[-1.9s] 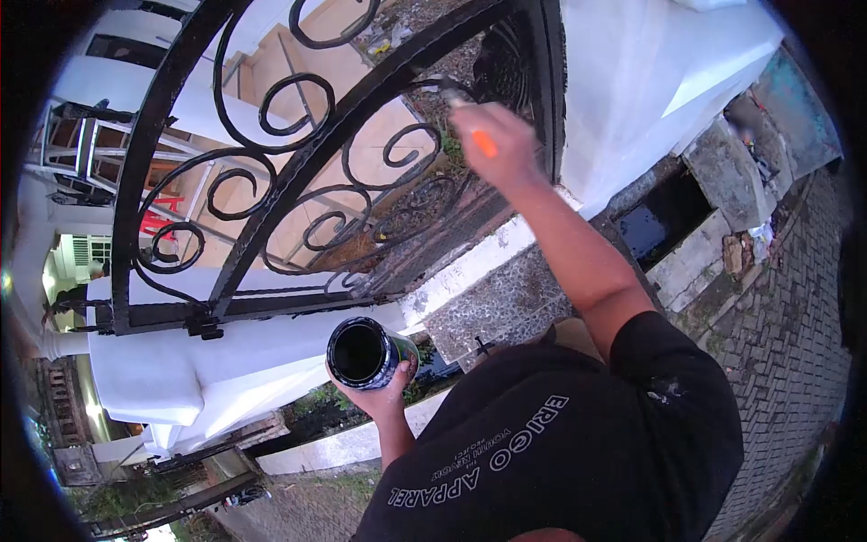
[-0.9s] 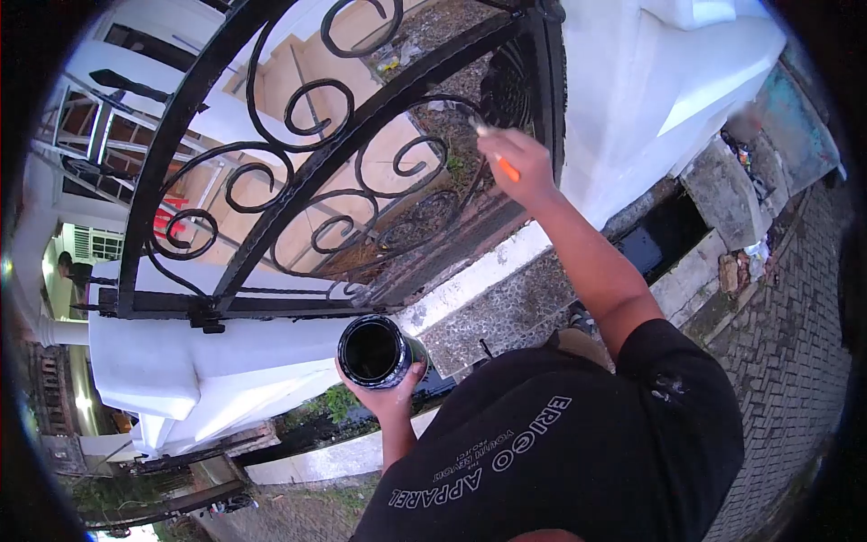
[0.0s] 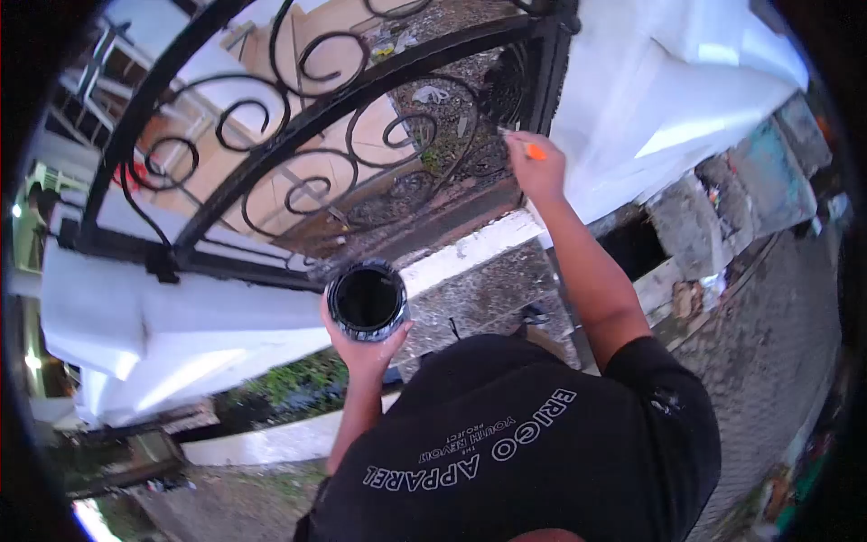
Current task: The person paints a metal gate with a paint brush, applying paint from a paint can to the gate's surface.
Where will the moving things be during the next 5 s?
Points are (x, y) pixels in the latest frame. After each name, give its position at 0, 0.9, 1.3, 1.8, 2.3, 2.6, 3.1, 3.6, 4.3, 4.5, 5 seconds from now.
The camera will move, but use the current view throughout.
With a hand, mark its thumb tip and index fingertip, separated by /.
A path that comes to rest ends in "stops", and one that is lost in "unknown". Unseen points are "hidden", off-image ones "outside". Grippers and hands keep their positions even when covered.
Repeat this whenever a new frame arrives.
blue can of black paint: (367, 301) (427, 264) (405, 255) (388, 279) (370, 295) (376, 299) (358, 304) (359, 302) (368, 297) (370, 297) (377, 297)
paint brush with orange-tipped handle: (515, 140) (490, 220) (515, 211) (532, 164) (488, 148) (485, 137) (469, 123) (456, 115) (442, 108) (477, 142) (474, 141)
left hand: (409, 326)/(331, 285) (447, 290)/(391, 246) (430, 287)/(365, 241) (421, 308)/(351, 260) (402, 317)/(336, 285) (404, 320)/(344, 289) (380, 326)/(333, 296) (379, 322)/(331, 294) (391, 315)/(342, 291) (394, 313)/(342, 291) (400, 314)/(350, 291)
right hand: (509, 142)/(511, 135) (483, 211)/(484, 206) (529, 187)/(528, 184) (533, 162)/(537, 159) (485, 155)/(481, 149) (484, 143)/(476, 132) (467, 124)/(464, 117) (458, 119)/(452, 114) (451, 116)/(434, 110) (485, 153)/(476, 148) (481, 151)/(467, 144)

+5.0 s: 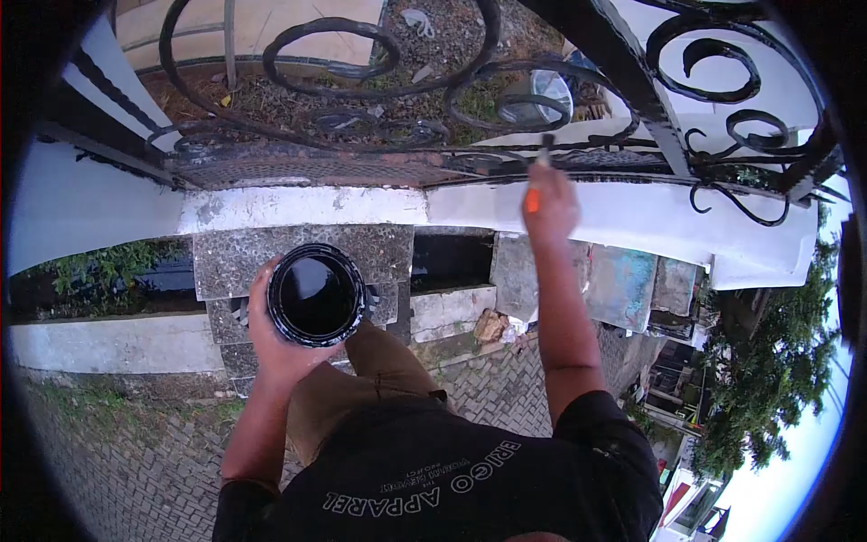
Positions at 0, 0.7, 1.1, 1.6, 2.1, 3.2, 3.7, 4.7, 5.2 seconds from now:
blue can of black paint: (316, 294) (332, 300) (357, 305) (458, 332) (481, 381) (514, 353) (430, 345) (303, 398) (306, 400)
paint brush with orange-tipped handle: (540, 171) (455, 195) (465, 191) (618, 300) (601, 397) (605, 386) (574, 291) (552, 181) (578, 190)
left hand: (344, 333)/(271, 265) (360, 339)/(287, 270) (382, 343)/(315, 277) (452, 367)/(433, 296) (451, 390)/(487, 378) (479, 378)/(520, 339) (459, 386)/(374, 306) (370, 428)/(199, 379) (363, 421)/(227, 373)
right hand: (535, 184)/(532, 166) (456, 199)/(451, 187) (463, 201)/(459, 187) (636, 296)/(631, 287) (589, 398)/(601, 389) (599, 395)/(607, 398) (586, 299)/(586, 285) (553, 174)/(552, 170) (574, 190)/(584, 186)

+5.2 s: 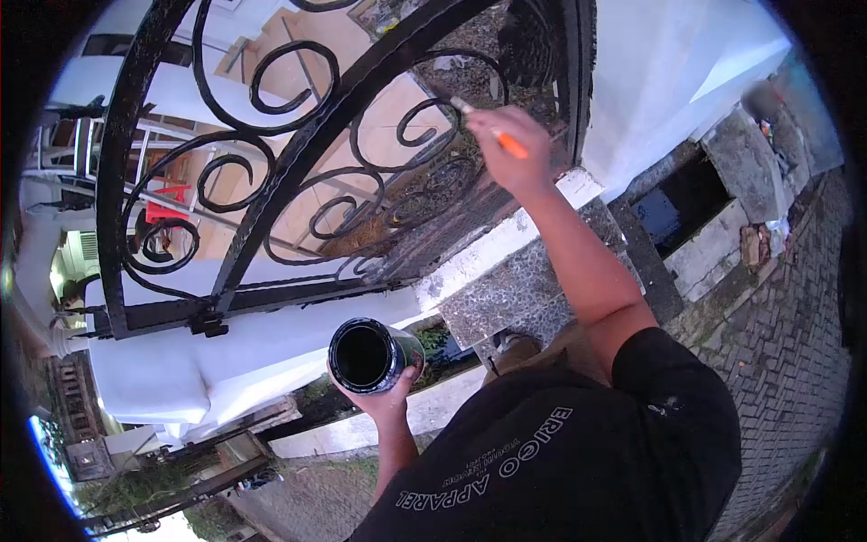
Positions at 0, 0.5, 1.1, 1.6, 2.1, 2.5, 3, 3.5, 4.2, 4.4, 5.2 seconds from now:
blue can of black paint: (371, 356) (375, 357) (368, 370) (370, 368) (380, 364) (392, 350) (409, 323) (425, 327) (448, 272) (435, 295) (359, 358)
paint brush with orange-tipped handle: (484, 125) (475, 168) (486, 136) (464, 177) (461, 170) (470, 156) (488, 175) (443, 316) (592, 182) (590, 150) (406, 164)
left hand: (409, 368)/(337, 349) (411, 369)/(335, 349) (408, 385)/(331, 359) (408, 383)/(334, 361) (421, 378)/(341, 357) (438, 366)/(355, 342) (450, 345)/(360, 314) (460, 341)/(373, 319) (495, 300)/(405, 260) (482, 321)/(389, 284) (397, 374)/(326, 354)
right hand: (482, 128)/(482, 117) (485, 187)/(471, 175) (484, 140)/(479, 131) (470, 185)/(454, 179) (465, 179)/(455, 171) (481, 166)/(465, 156) (491, 156)/(491, 150) (428, 330)/(442, 312) (614, 159)/(601, 163) (615, 140)/(600, 141) (411, 166)/(402, 160)

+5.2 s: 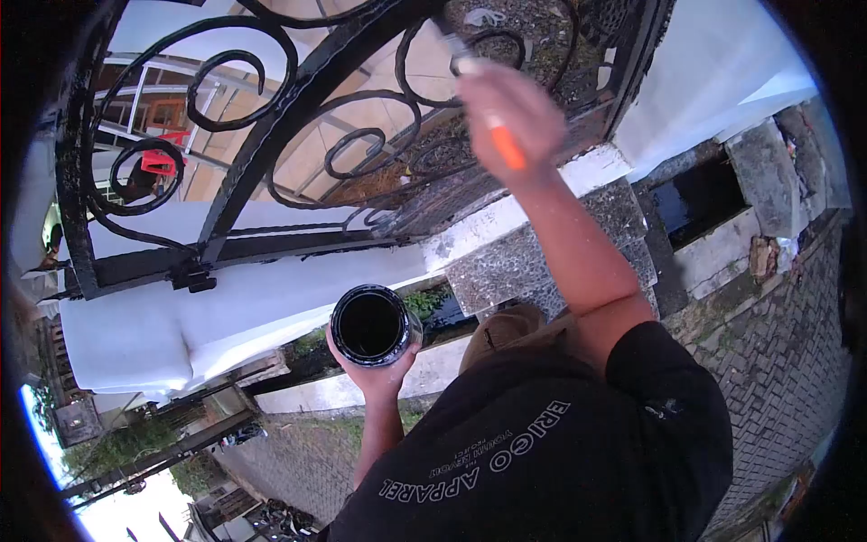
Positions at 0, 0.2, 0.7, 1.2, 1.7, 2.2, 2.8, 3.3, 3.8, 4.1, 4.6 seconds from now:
blue can of black paint: (374, 325) (372, 327) (380, 330) (363, 335) (362, 330) (406, 316) (382, 308) (381, 317) (394, 308) (401, 303) (397, 299)
paint brush with orange-tipped handle: (477, 88) (428, 147) (454, 105) (441, 93) (489, 125) (553, 26) hidden hidden (609, 50) (376, 355) (447, 244)
left hand: (419, 347)/(332, 318) (415, 347)/(327, 318) (425, 352)/(337, 323) (404, 360)/(332, 325) (406, 348)/(327, 327) (454, 332)/(364, 314) (425, 329)/(349, 300) (421, 335)/(341, 309) (442, 332)/(346, 297) (446, 327)/(344, 292) (444, 320)/(339, 292)
right hand: (480, 92)/(475, 82) (423, 148)/(409, 140) (455, 115)/(441, 106) (440, 97)/(417, 90) (491, 127)/(477, 124) (546, 23)/(542, 19) (503, 16)/(506, 13) (584, 14)/(587, 22) (573, 16)/(561, 17) (370, 353)/(369, 341) (428, 223)/(434, 208)

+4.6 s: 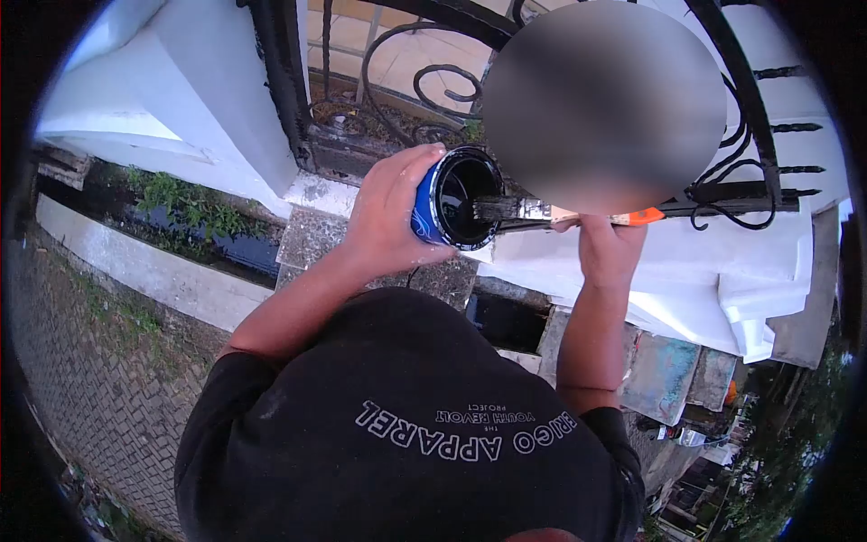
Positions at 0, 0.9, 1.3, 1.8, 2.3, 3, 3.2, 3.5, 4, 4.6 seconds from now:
blue can of black paint: (458, 199) (418, 195) (384, 187) (370, 187) (354, 195) (349, 193) (350, 197) (355, 209) (357, 198) (379, 196)
paint brush with orange-tipped handle: (566, 213) (582, 156) (616, 171) (571, 150) (542, 173) (543, 172) (541, 173) (565, 169) (568, 162) (573, 165)
left hand: (445, 241)/(442, 152) (434, 240)/(391, 159) (406, 228)/(352, 157) (391, 225)/(341, 160) (374, 231)/(321, 170) (376, 234)/(319, 164) (378, 240)/(317, 166) (389, 254)/(318, 175) (394, 246)/(313, 159) (407, 240)/(341, 149)
right hand: (579, 200)/(581, 197) (583, 154)/(585, 154) (614, 158)/(612, 160) (565, 156)/(567, 151) (540, 185)/(536, 172) (540, 189)/(538, 171) (541, 194)/(538, 176) (557, 174)/(560, 166) (574, 160)/(575, 159) (579, 163)/(573, 160)

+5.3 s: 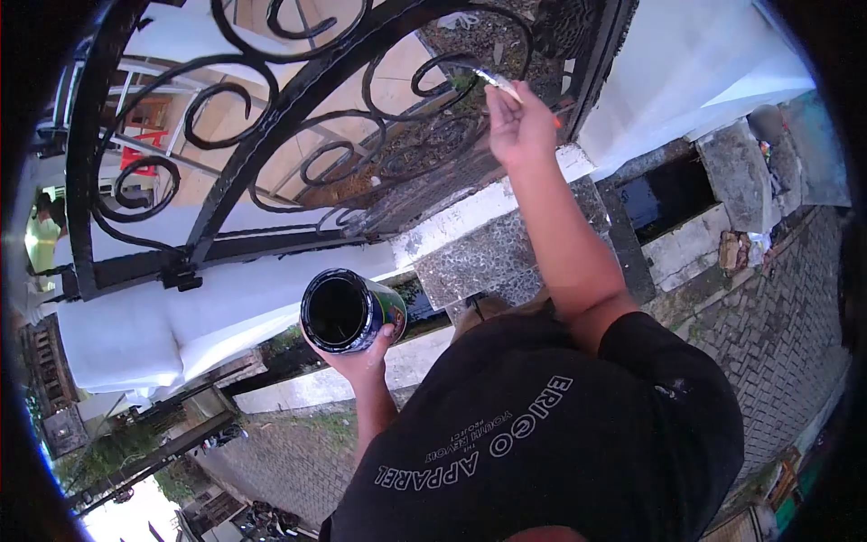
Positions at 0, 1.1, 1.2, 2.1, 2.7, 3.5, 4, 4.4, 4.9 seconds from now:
blue can of black paint: (348, 312) (337, 336) (336, 338) (385, 302) (389, 281) (362, 298) (349, 310) stops
paint brush with orange-tipped handle: (512, 92) (447, 132) (439, 128) (392, 306) (467, 221) (493, 105) (481, 113) (471, 121) (438, 123)
left hand: (390, 328)/(308, 305) (375, 350)/(308, 332) (374, 353)/(307, 333) (425, 318)/(337, 295) (426, 300)/(343, 274) (397, 314)/(329, 294) (389, 325)/(317, 307) (385, 332)/(310, 315) (390, 332)/(312, 310)
right hand: (526, 85)/(512, 84) (439, 130)/(443, 126) (432, 125)/(433, 123) (380, 289)/(379, 287) (475, 192)/(465, 199) (480, 100)/(481, 100) (478, 114)/(478, 111) (466, 112)/(466, 112) (435, 118)/(438, 109)

